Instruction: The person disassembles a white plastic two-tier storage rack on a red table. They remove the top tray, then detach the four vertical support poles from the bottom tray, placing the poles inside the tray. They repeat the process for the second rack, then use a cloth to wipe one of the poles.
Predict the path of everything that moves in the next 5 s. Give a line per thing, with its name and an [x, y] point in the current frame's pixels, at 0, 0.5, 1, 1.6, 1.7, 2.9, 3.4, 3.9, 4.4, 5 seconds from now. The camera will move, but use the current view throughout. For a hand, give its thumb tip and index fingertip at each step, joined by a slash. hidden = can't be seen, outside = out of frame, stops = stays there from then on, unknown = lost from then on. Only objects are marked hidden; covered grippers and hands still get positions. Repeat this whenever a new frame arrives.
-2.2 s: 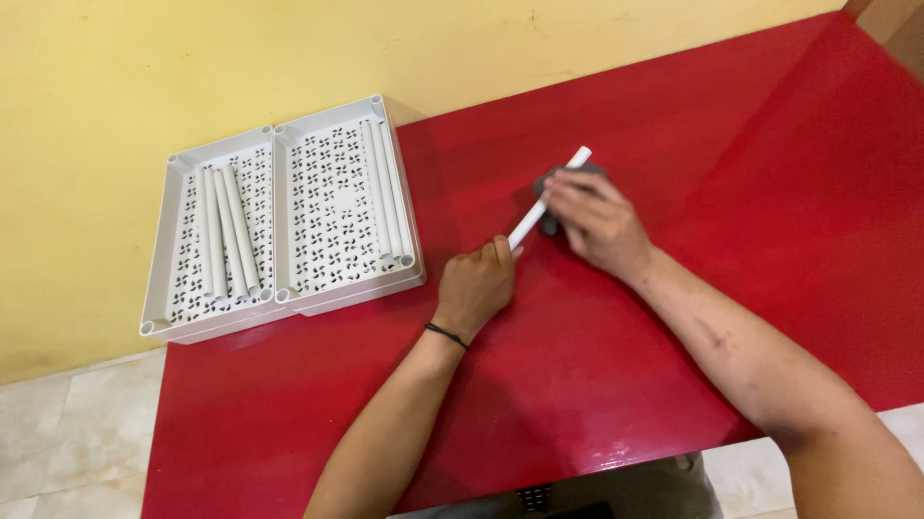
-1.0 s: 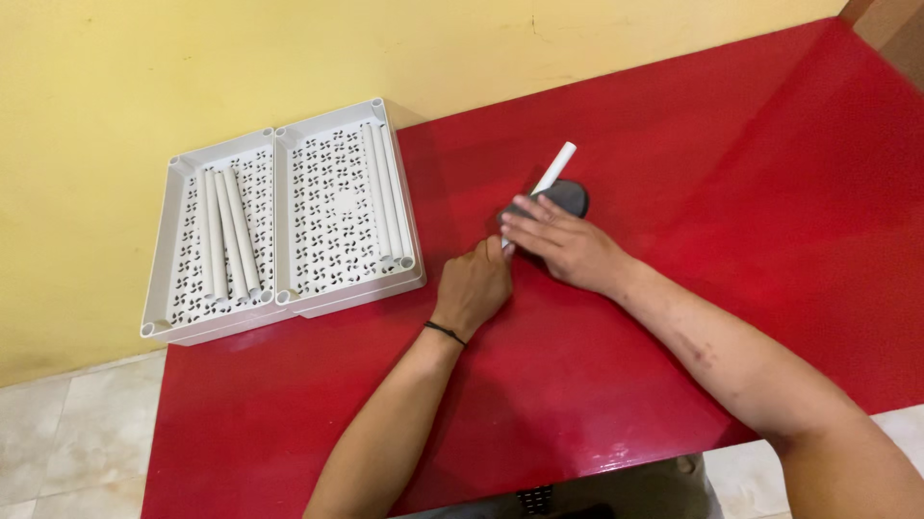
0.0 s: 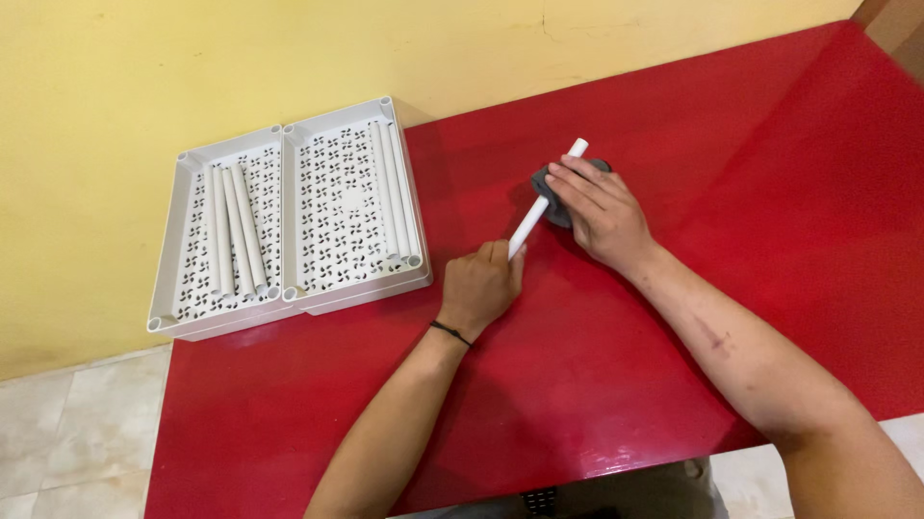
dark grey cloth: [566, 192] [551, 223] [543, 223] [580, 189] [558, 214] [544, 227] [566, 201] [567, 187] [569, 195] [545, 210]
right hand: [564, 199]/[545, 183] [551, 228]/[528, 221] [550, 230]/[527, 227] [588, 189]/[571, 178] [567, 216]/[539, 219] [554, 239]/[529, 229] [577, 201]/[554, 189] [579, 178]/[563, 167] [566, 192]/[554, 183] [546, 218]/[522, 214]

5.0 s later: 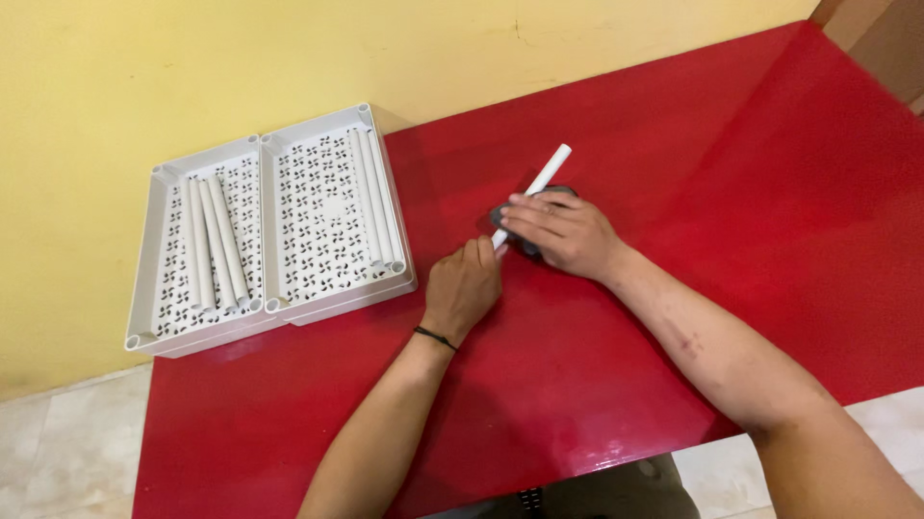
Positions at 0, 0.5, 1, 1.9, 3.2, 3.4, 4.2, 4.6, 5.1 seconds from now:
dark grey cloth: [530, 218] [538, 220] [534, 214] [537, 196] [535, 191] [537, 207] stops
left hand: [503, 248]/[484, 257] [505, 251]/[486, 261] [498, 251]/[478, 259] [504, 231]/[490, 230] [511, 238]/[494, 247] [509, 235]/[495, 240] [509, 238]/[496, 243] [499, 238]/[491, 243] [499, 243]/[489, 248]
right hand: [531, 226]/[508, 222] [536, 218]/[518, 215] [532, 220]/[513, 211] [513, 221]/[495, 201] [534, 202]/[521, 191] [524, 223]/[512, 214] [540, 210]/[522, 205] [530, 209]/[513, 205] [542, 203]/[525, 196]

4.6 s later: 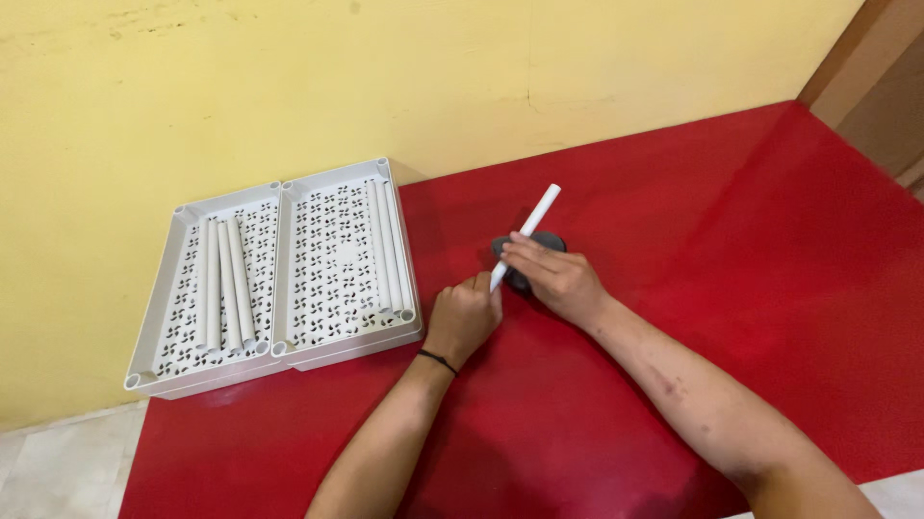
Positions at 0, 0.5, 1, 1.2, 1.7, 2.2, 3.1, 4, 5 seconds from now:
white plastic pole: [521, 238] [529, 242] [527, 241] [528, 237] [525, 231] [524, 233] [521, 240] [531, 242] [553, 259]
dark grey cloth: [528, 257] [532, 254] [528, 260] [538, 238] [526, 255] [525, 258] [539, 245] [540, 242] hidden
right hand: [527, 257]/[511, 253] [538, 251]/[523, 245] [532, 262]/[515, 259] [545, 244]/[526, 233] [528, 256]/[509, 251] [532, 255]/[510, 247] [536, 251]/[518, 243] [536, 244]/[524, 239] [521, 258]/[533, 260]

